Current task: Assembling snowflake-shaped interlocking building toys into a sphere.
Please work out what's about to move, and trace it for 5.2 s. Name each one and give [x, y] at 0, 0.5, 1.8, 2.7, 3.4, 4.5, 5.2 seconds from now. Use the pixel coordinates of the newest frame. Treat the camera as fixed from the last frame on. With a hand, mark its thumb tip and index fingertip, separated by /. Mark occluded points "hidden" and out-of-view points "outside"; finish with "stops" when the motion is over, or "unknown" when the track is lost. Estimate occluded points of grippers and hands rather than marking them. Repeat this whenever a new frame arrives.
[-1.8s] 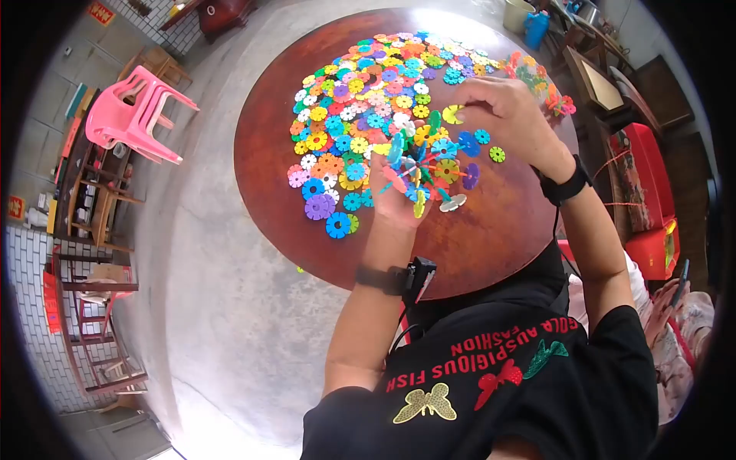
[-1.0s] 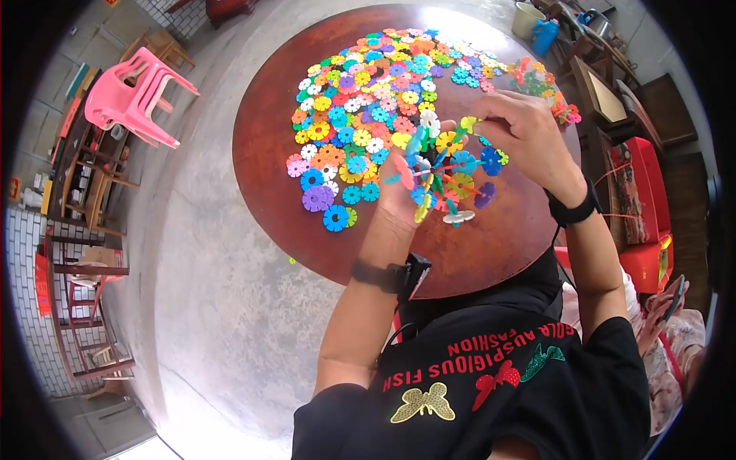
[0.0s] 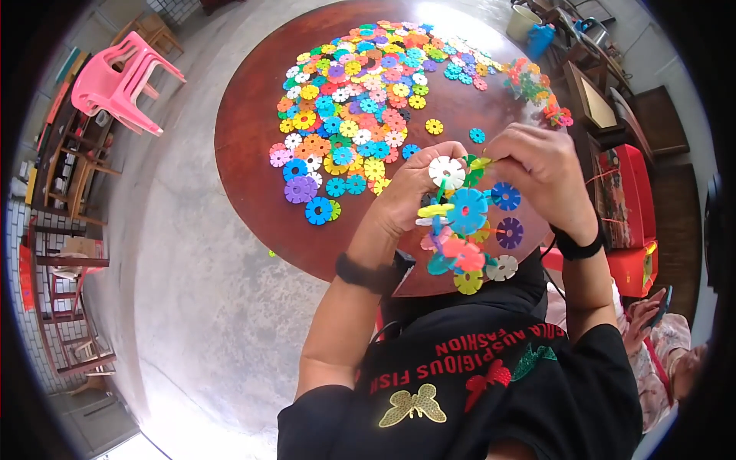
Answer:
multicolored snowflake disc sphere: [468, 221] [464, 183] [436, 135] [468, 185] [398, 152] [443, 162] [445, 166]
yellow snowflake disc: [480, 164] [482, 128] hidden hidden hidden hidden hidden
teal snowflake disc: [477, 136] hidden hidden hidden [477, 141] [459, 112] [460, 116]
left hand: [460, 165]/[463, 164] [441, 148]/[451, 141] [385, 119]/[428, 111] [412, 137]/[457, 138] [360, 122]/[393, 102] [408, 121]/[439, 114] [413, 126]/[440, 113]
right hand: [496, 165]/[498, 155] [498, 130]/[502, 126] [482, 125]/[480, 103] [482, 137]/[476, 135] [482, 147]/[477, 133] [478, 105]/[472, 101] [468, 124]/[469, 113]

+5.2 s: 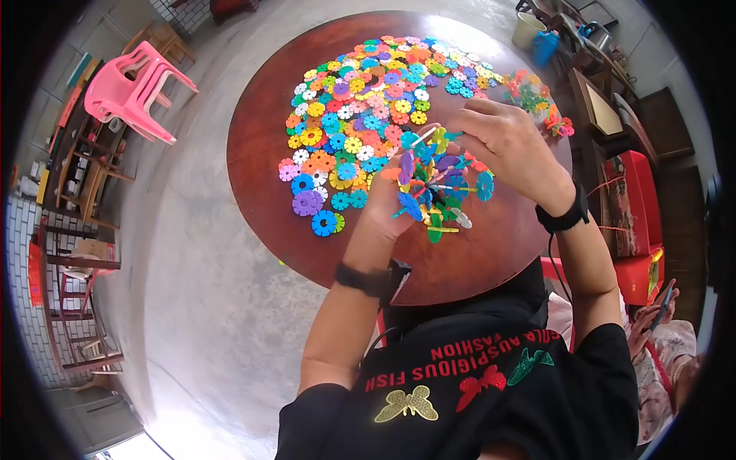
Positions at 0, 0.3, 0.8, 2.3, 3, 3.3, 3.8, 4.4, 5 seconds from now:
multicolored snowflake disc sphere: [442, 182] [440, 185] [432, 193] [442, 195] [428, 167] [433, 180] [455, 195] [451, 201] [461, 173]
teal snowflake disc: [455, 134] [455, 137] [454, 143] [465, 147] [487, 154] [486, 154] hidden hidden hidden
left hand: [411, 144]/[438, 130] [408, 146]/[443, 135] [394, 144]/[435, 154] [388, 150]/[430, 146] [390, 144]/[427, 143] [397, 144]/[437, 144] [428, 158]/[455, 161] [424, 158]/[450, 161] [400, 138]/[460, 142]
right hand: [462, 142]/[463, 132] [464, 139]/[470, 132] [467, 147]/[479, 139] [478, 150]/[486, 146] [493, 148]/[491, 142] [485, 134]/[479, 126] [469, 146]/[466, 138] [481, 162]/[478, 165] [497, 142]/[495, 147]

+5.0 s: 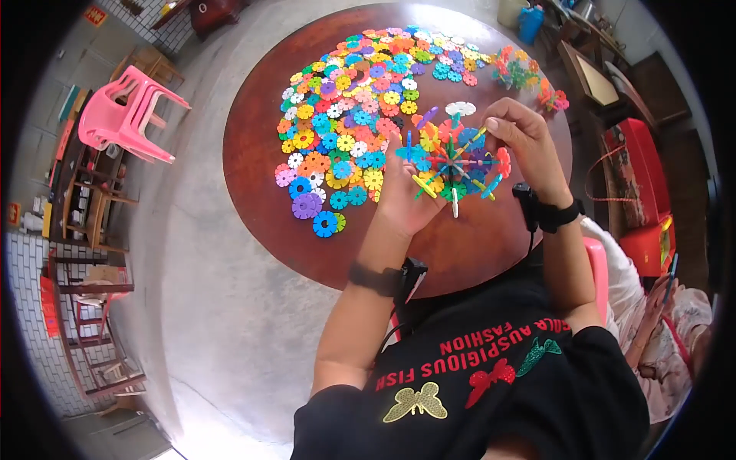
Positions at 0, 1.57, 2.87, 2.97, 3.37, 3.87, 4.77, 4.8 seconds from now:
multicolored snowflake disc sphere: [454, 159] [453, 155] [462, 163] [461, 163] [454, 160] [458, 160] [460, 178] [457, 179]
left hand: [388, 130]/[450, 127] [405, 135]/[451, 135] [413, 146]/[450, 135] [412, 145]/[448, 134] [407, 148]/[438, 129] [409, 150]/[450, 142] [413, 159]/[449, 132] [409, 150]/[446, 130]
right hand: [488, 122]/[486, 127] [493, 115]/[492, 114] [499, 115]/[498, 120] [500, 114]/[498, 117] [498, 126]/[497, 126] [496, 120]/[494, 129] [483, 126]/[483, 126] [480, 127]/[481, 127]

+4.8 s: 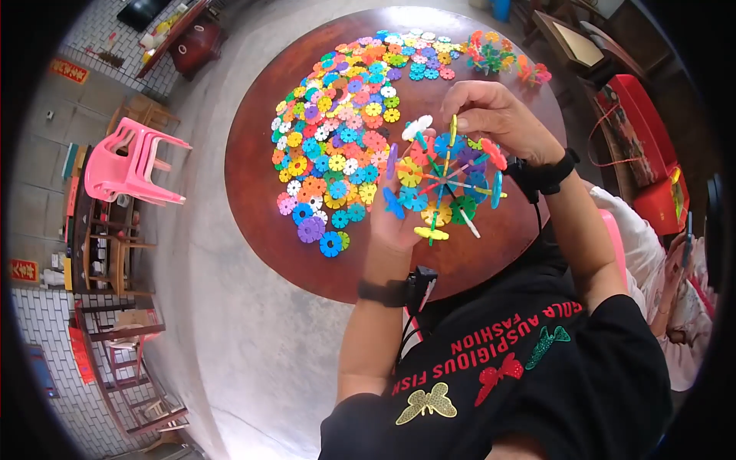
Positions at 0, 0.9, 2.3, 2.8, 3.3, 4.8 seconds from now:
multicolored snowflake disc sphere: [443, 179] [396, 169] [421, 170] [430, 171] [459, 190] [443, 180]
teal snowflake disc: hidden [463, 128] [425, 111] [420, 121] [434, 146] [433, 130]
left hand: [390, 161]/[424, 132] [358, 158]/[386, 141] [369, 149]/[414, 139] [391, 147]/[425, 138] [431, 162]/[441, 148] [373, 154]/[421, 133]
right hand: [454, 123]/[456, 123] [467, 122]/[464, 116] [436, 106]/[428, 100] [432, 114]/[425, 107] [448, 138]/[442, 131] [450, 124]/[451, 118]

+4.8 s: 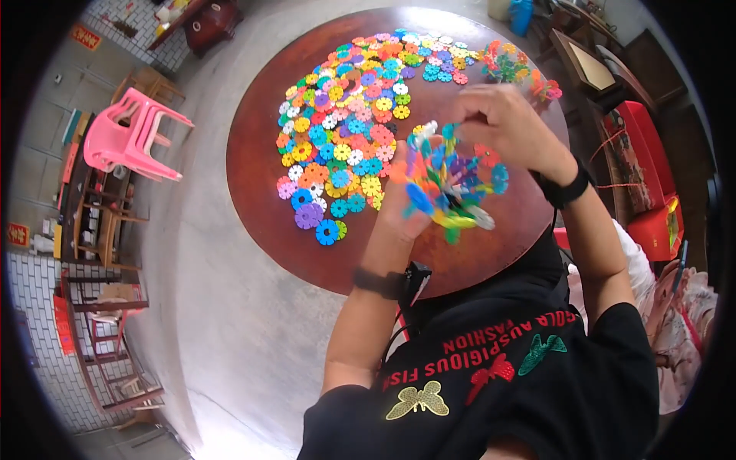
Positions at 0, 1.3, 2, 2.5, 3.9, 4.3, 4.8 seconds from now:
multicolored snowflake disc sphere: [451, 181] [513, 114] [530, 102] stops
lime green snowflake disc: [485, 150] [485, 150] [485, 150] [485, 150] [485, 150] [462, 147] [412, 143]
left hand: [386, 146]/[435, 133] [427, 159]/[433, 149] [427, 160]/[432, 151] [430, 162]/[436, 154] [329, 143]/[331, 136] [355, 172]/[328, 159] [384, 181]/[363, 154]
right hand: [466, 128]/[467, 123] [533, 139]/[539, 106] [553, 183]/[551, 157] [480, 247]/[469, 234] [511, 194]/[493, 163] [477, 171]/[469, 143] [335, 122]/[321, 101]

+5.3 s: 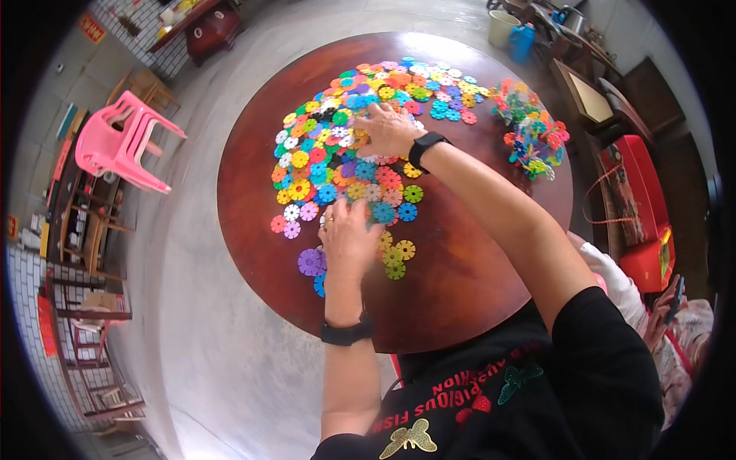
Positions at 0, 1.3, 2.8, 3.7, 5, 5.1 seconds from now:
black snowflake disc: hidden [405, 153] hidden [358, 189] [420, 215] [419, 217]
white snowflake disc: [374, 192] [374, 192] [374, 192] [407, 193] [429, 212] [428, 213]
left hand: [379, 227]/[361, 206] [376, 228]/[376, 204] [364, 199]/[357, 184] [347, 185]/[357, 181] [415, 200]/[420, 208] [415, 202]/[420, 209]
right hand: [360, 156]/[353, 123] [438, 161]/[422, 144] [424, 172]/[419, 156] [410, 198]/[405, 182] [434, 214]/[441, 209] [433, 215]/[441, 209]

